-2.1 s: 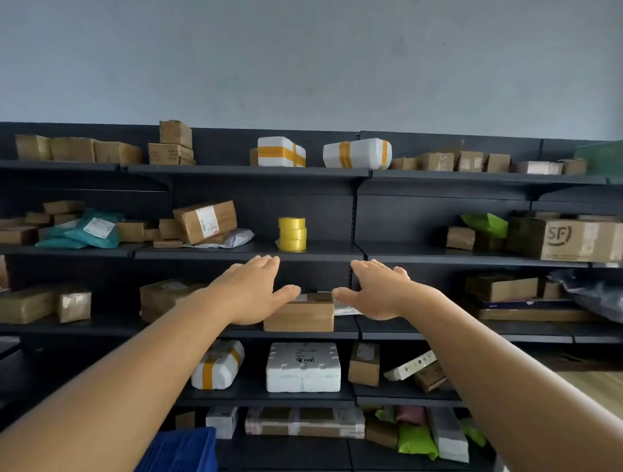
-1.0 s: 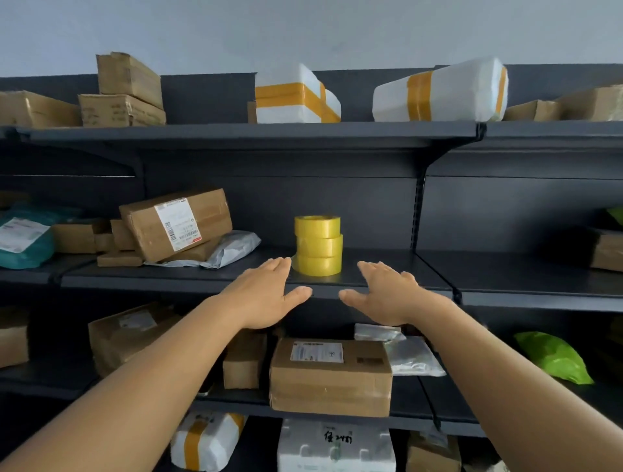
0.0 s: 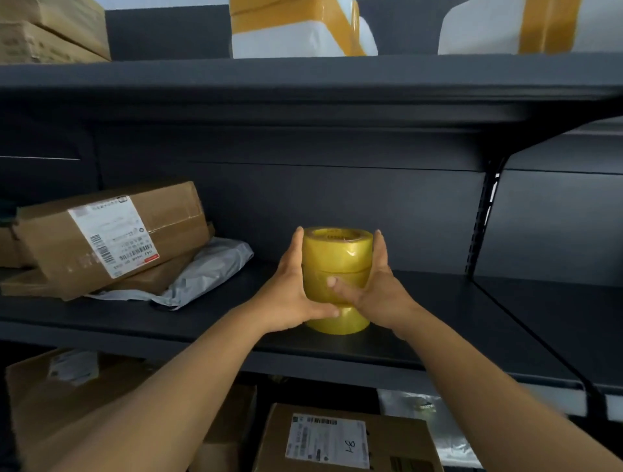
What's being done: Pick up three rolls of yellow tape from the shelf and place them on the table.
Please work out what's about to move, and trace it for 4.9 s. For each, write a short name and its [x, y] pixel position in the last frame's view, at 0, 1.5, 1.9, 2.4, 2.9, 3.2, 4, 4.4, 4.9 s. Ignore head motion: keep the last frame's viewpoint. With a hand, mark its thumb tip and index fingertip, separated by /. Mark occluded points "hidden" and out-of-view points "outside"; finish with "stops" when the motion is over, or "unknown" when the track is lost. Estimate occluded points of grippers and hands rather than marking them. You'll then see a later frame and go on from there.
yellow tape roll: [338, 249] [358, 271] [357, 269] [394, 329] hidden hidden hidden hidden hidden
stack of yellow tape rolls: [338, 301] [355, 330] [355, 334] [388, 422] outside hidden hidden hidden hidden
left hand: [341, 312]/[299, 224] [359, 292]/[303, 249] [348, 282]/[303, 245] [381, 355]/[325, 277] unknown
right hand: [323, 281]/[377, 225] [365, 274]/[401, 239] [375, 275]/[408, 237] [427, 350]/[487, 275] unknown

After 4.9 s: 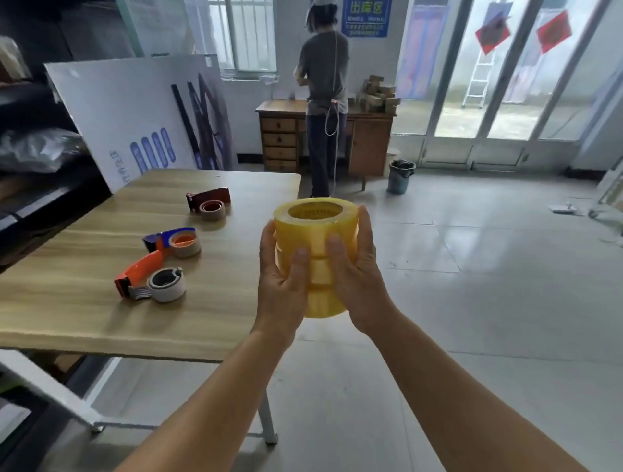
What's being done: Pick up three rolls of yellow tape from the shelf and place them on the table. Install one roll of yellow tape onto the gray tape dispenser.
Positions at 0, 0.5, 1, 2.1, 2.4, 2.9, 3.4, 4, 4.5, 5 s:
yellow tape roll: [315, 225] [338, 185] [298, 154] [183, 170] [154, 182] [95, 204] [82, 236] [90, 237] stops
stack of yellow tape rolls: [319, 285] [345, 230] [309, 191] [207, 197] [182, 209] [125, 230] [114, 259] stops
nearly empty tape roll: [166, 284] [166, 284] [166, 284] [166, 284] [166, 284] [166, 284] [166, 284] [166, 284] [166, 284] [180, 281]
left hand: [303, 241]/[278, 213] [337, 191]/[306, 180] [299, 156]/[275, 150] [180, 177]/[168, 172] [156, 180]/[128, 192] [127, 211]/[68, 214] [118, 246]/[62, 255] [119, 251]/[65, 257] [170, 275]/[133, 279] [194, 277]/[150, 280]
right hand: [330, 230]/[355, 201] [352, 185]/[359, 166] [308, 152]/[316, 136] [190, 153]/[180, 156] [161, 168]/[154, 172] [104, 196]/[96, 205] [97, 232]/[88, 234] [103, 238]/[97, 234] [169, 268]/[133, 262] [185, 274]/[150, 273]

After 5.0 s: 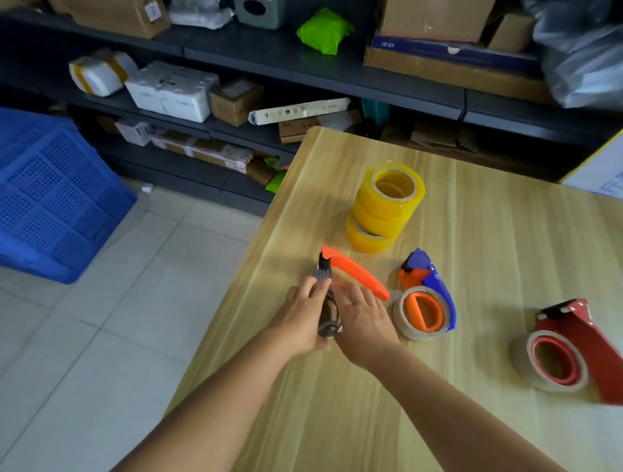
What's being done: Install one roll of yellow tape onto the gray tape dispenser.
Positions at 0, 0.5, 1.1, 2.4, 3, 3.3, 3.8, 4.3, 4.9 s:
gray and orange tape dispenser: [333, 282] [331, 295] [332, 297] [362, 293] [358, 289] [353, 294] stops
nearly empty tape roll: [328, 316] [323, 322] [323, 323] [350, 314] [348, 298] [310, 267] [286, 254] [292, 254] [292, 254]
left hand: [333, 338]/[327, 276] [307, 308]/[310, 285] [307, 307]/[312, 297] [336, 318]/[348, 299] [336, 299]/[349, 281] [322, 282]/[297, 242] [298, 272]/[272, 229] [343, 230]/[333, 189] [383, 188]/[364, 165]
right hand: [334, 323]/[333, 275] [331, 329]/[329, 306] [318, 333]/[336, 299] [342, 343]/[360, 285] [337, 324]/[365, 262] [307, 290]/[329, 230] [303, 270]/[299, 225] [348, 220]/[349, 179] [391, 207]/[390, 195]

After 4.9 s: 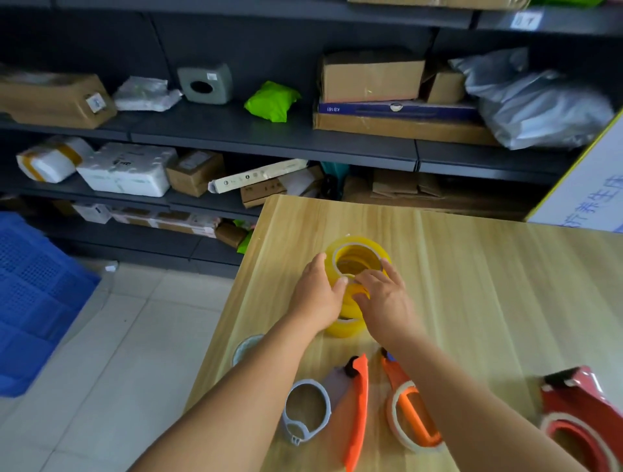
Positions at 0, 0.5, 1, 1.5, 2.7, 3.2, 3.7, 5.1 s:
yellow tape roll: [356, 266] [350, 275] [347, 310] [331, 386] [307, 413] [323, 403] [335, 403] [367, 451]
gray and orange tape dispenser: [330, 398] [330, 398] [330, 398] [330, 398] [330, 398] [344, 401] [354, 385] [365, 415]
left hand: [344, 273]/[321, 247] [346, 295]/[315, 243] [342, 334]/[331, 299] [305, 351]/[301, 357] [292, 386]/[274, 371] [305, 373]/[290, 378] [312, 374]/[295, 371] [323, 467]/[318, 461]
right hand: [357, 291]/[354, 276] [364, 284]/[370, 259] [356, 335]/[369, 294] [341, 390]/[325, 352] [302, 457]/[322, 354] [310, 464]/[327, 344] [324, 463]/[330, 344] outside/[354, 452]

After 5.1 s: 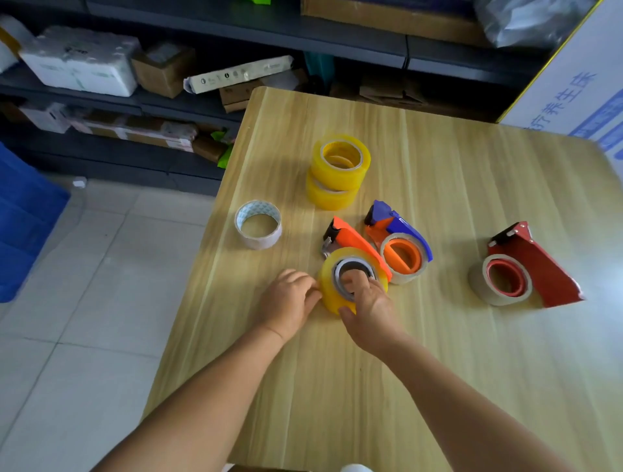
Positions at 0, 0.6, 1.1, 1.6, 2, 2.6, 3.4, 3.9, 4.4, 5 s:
yellow tape roll: [352, 279] [360, 293] [366, 303] [372, 300] [377, 301] [377, 305] [382, 314] [378, 312] [378, 312] [370, 313]
gray and orange tape dispenser: [351, 257] [359, 265] [358, 271] [361, 283] [367, 283] [370, 290] [375, 286] [377, 282] [377, 282] [372, 281]
left hand: [318, 290]/[314, 289] [323, 252]/[324, 260] [351, 231]/[347, 237] [358, 223]/[353, 230] [359, 220]/[355, 227] [369, 225]/[365, 230] [373, 218]/[368, 216] [361, 269]/[370, 231] [359, 272]/[367, 234] [348, 268]/[371, 236]
right hand: [340, 306]/[343, 278] [349, 310]/[358, 290] [354, 304]/[366, 285] [345, 284]/[367, 278] [356, 283]/[371, 275] [355, 284]/[370, 276] [372, 260]/[374, 272] [381, 252]/[374, 267] stops

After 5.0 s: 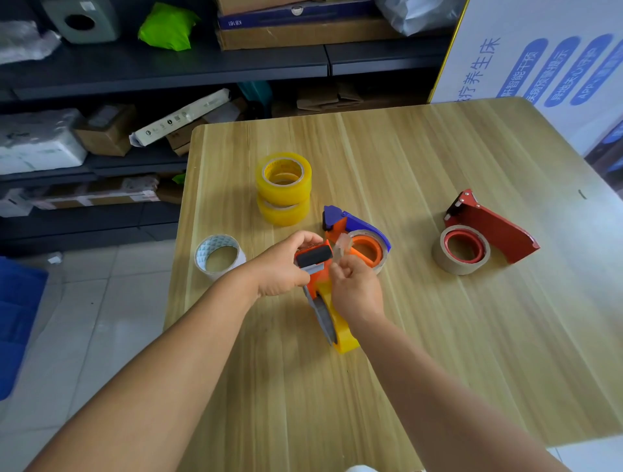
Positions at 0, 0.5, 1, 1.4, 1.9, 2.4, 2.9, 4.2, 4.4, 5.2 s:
yellow tape roll: [339, 316] [337, 310] [337, 301] [330, 294] [331, 296] [328, 290] [329, 283] [331, 215] [332, 223] [372, 262]
gray and orange tape dispenser: [318, 288] [318, 287] [316, 285] [311, 276] [309, 275] [311, 272] [307, 271] [312, 194] [312, 201] [354, 239]
left hand: [307, 279]/[322, 242] [327, 254]/[326, 227] [317, 233]/[314, 239] [310, 228]/[304, 237] [283, 216]/[284, 228] [287, 221]/[291, 233] [263, 184]/[267, 202] outside outside [255, 56]/[268, 81]
right hand: [334, 260]/[331, 269] [327, 258]/[324, 259] [306, 276]/[338, 262] [303, 301]/[333, 273] [302, 305]/[334, 274] [311, 299]/[336, 270] [324, 303]/[343, 273] [319, 224]/[347, 204] [314, 234]/[346, 199] [352, 267]/[373, 246]

